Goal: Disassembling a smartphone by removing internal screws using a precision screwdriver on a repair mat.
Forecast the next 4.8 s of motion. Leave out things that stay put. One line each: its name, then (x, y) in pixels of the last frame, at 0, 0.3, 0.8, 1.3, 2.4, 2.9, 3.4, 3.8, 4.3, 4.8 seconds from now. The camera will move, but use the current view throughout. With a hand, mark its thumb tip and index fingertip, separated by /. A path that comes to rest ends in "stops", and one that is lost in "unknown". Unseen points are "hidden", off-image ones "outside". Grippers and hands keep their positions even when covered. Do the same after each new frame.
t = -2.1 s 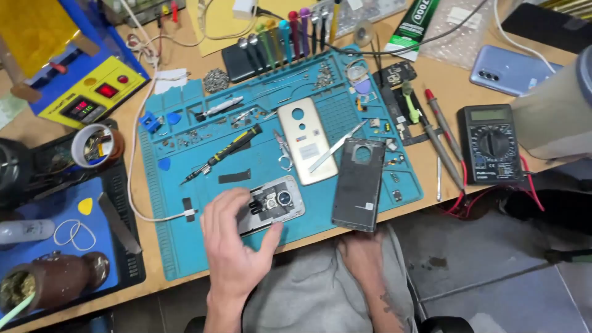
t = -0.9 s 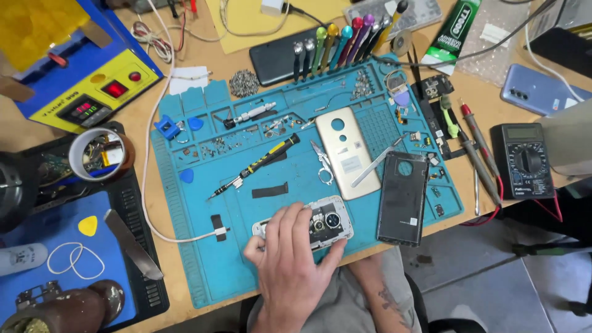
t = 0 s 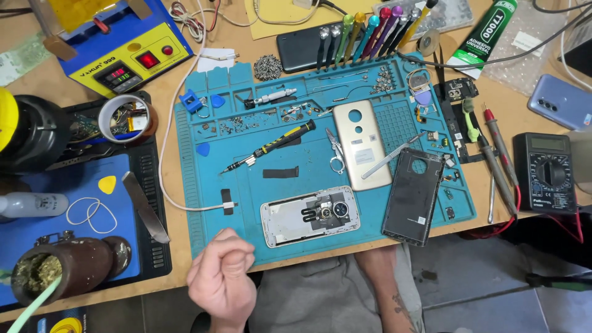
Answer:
opened silver smartphone: (310, 216) (310, 216) (312, 219) (313, 218) (315, 217) (318, 219) (299, 206) (321, 239) (353, 263) (356, 274)
left hand: (237, 251)/(252, 253) (271, 260)/(279, 258) (344, 234)/(347, 219) (337, 232)/(338, 235) (326, 245)/(310, 201) (327, 247)/(316, 196) (321, 229)/(286, 178) (335, 252)/(310, 201) (342, 269)/(340, 232) (346, 279)/(346, 240)
right hand: (359, 237)/(357, 228) (355, 239)/(357, 224) (356, 241)/(357, 223) (354, 242)/(358, 226) (355, 246)/(362, 231) (356, 247)/(363, 240) (355, 247)/(361, 230) (358, 300)/(353, 261) (362, 297)/(363, 268) (361, 285)/(364, 266)

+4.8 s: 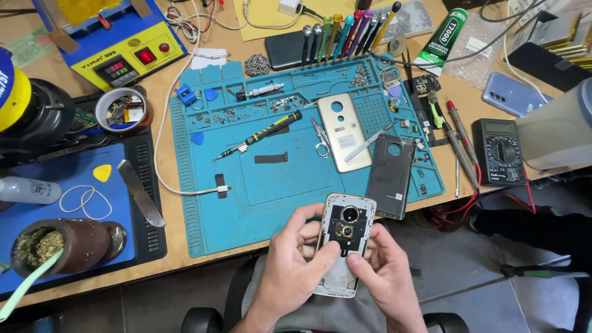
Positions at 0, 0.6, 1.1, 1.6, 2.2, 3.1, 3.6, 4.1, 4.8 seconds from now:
opened silver smartphone: (343, 245) (342, 255) (343, 258) (346, 254) (333, 240) (287, 221) (299, 207) stops
black phone back cover: (390, 176) (390, 176) (390, 176) (390, 176) (390, 176) (390, 176) (390, 178) (439, 167) (510, 33)
left hand: (334, 243)/(332, 211) (335, 251)/(333, 215) (332, 251)/(333, 217) (340, 262)/(335, 221) (317, 254)/(315, 219) (259, 214)/(271, 201) (270, 201)/(282, 190) (273, 197)/(282, 188) (272, 195)/(281, 187)
right hand: (348, 255)/(350, 239) (346, 259)/(350, 223) (352, 250)/(353, 222) (354, 242)/(358, 218) (344, 242)/(348, 207) (406, 229)/(402, 233) (397, 221)/(391, 232) (447, 217)/(444, 228) (515, 71)/(505, 77)

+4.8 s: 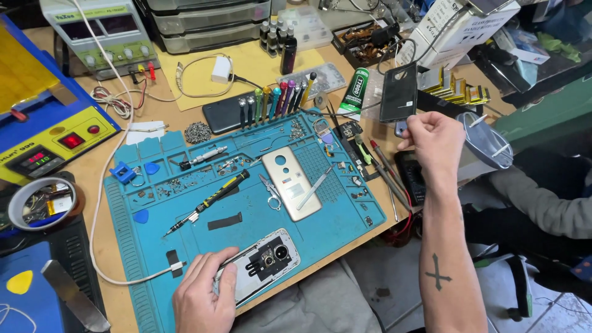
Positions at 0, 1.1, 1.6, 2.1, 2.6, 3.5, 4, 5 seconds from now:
black phone back cover: (399, 93) (382, 104) (378, 113) stops
black and yellow precision screwdriver: (209, 202) (209, 202) (209, 202) (209, 202) (209, 202) (209, 202) (216, 199) (159, 316)
small metal screwdriver bit: (166, 234) (166, 234) (166, 234) (166, 234) (166, 234) (166, 234) (179, 239) (208, 250)
left hand: (230, 263)/(238, 252) (231, 262)/(238, 253) (241, 262)/(237, 250) (272, 289)/(245, 245) (281, 287)/(251, 244) (215, 253)/(216, 249) (207, 210)/(201, 204) (175, 293)/(182, 278)
right hand: (409, 119)/(404, 125) (401, 123)/(392, 137) (430, 192)/(429, 183) (348, 237)/(351, 243) (289, 219)/(299, 190) (300, 220)/(300, 214) (294, 226)/(298, 220) (296, 228)/(294, 222)

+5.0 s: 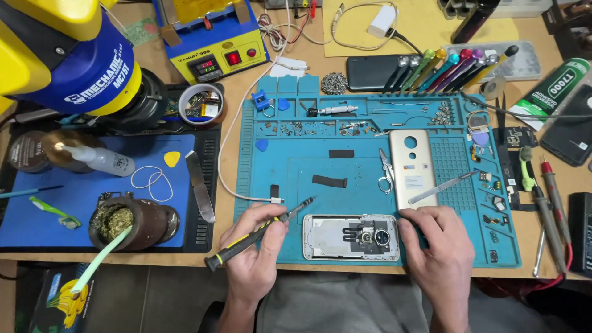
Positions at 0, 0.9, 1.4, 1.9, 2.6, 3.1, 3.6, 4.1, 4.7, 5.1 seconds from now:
black and yellow precision screwdriver: (257, 235) (301, 193) (319, 165) (278, 187) (243, 203) (241, 211) (235, 211) (228, 217) (230, 220) (244, 222)
small metal screwdriver bit: (312, 199) (331, 148) (340, 127) (325, 154) (305, 177) hidden hidden hidden hidden (277, 151)
left hand: (277, 223)/(283, 213) (317, 188)/(317, 171) (335, 162)/(331, 140) (284, 185)/(291, 171) (240, 201)/(258, 190) (244, 205)/(261, 196) (241, 202)/(255, 196) (231, 208)/(249, 201) (237, 208)/(250, 204) (256, 210)/(260, 206)
right hand: (404, 219)/(402, 212) (411, 222)/(409, 216) (409, 223)/(407, 219) (408, 221)/(406, 215) (306, 182)/(312, 181) (314, 171)/(328, 175) (296, 196)/(289, 181) (300, 167)/(295, 148) (277, 155)/(267, 149) (370, 217)/(360, 206)

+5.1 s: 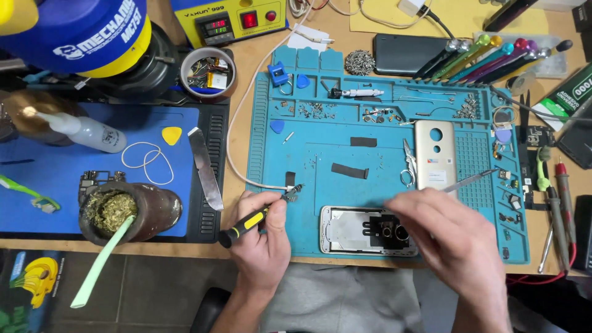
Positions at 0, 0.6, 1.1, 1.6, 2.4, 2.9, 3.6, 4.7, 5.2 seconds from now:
black and yellow precision screwdriver: (260, 216) (333, 249) (335, 252) (333, 252) (331, 243) (371, 223) (401, 224) hidden hidden
left hand: (275, 203)/(277, 197) (347, 257)/(346, 246) (348, 263)/(349, 252) (344, 260)/(348, 251) (345, 254)/(347, 241) (401, 230)/(383, 214) (436, 233)/(406, 212) (423, 205)/(425, 199) (424, 202)/(423, 208)
right hand: (399, 216)/(390, 205) (384, 237)/(388, 230) (393, 237)/(394, 238) (389, 241)/(390, 238) (387, 239)/(388, 239) (398, 241)/(426, 215) (404, 238)/(426, 218) (452, 202)/(436, 182) (475, 199)/(436, 178)

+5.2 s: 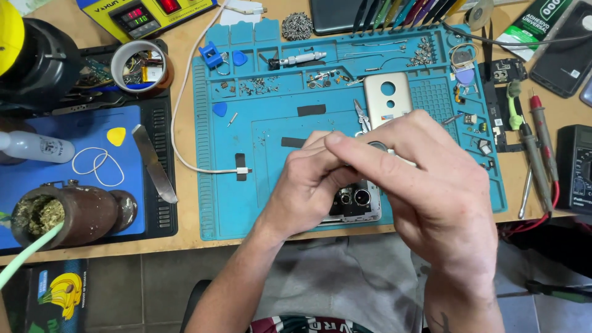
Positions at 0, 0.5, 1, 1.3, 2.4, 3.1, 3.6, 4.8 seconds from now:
black and yellow precision screwdriver: hidden (340, 174) (262, 163) (185, 217) (210, 181) (295, 197) (300, 194) hidden
left hand: (359, 168)/(361, 174) (372, 190)/(373, 151) (272, 175)/(292, 165) (197, 216)/(193, 205) (225, 172)/(218, 166) (315, 193)/(314, 184) (318, 187)/(316, 182) (362, 170)/(358, 175)
right hand: (377, 155)/(333, 139) (358, 161)/(342, 134) (391, 204)/(433, 115) (365, 199)/(362, 171) (344, 205)/(341, 178) (340, 205)/(350, 174) (338, 205)/(350, 176) (370, 176)/(356, 159)

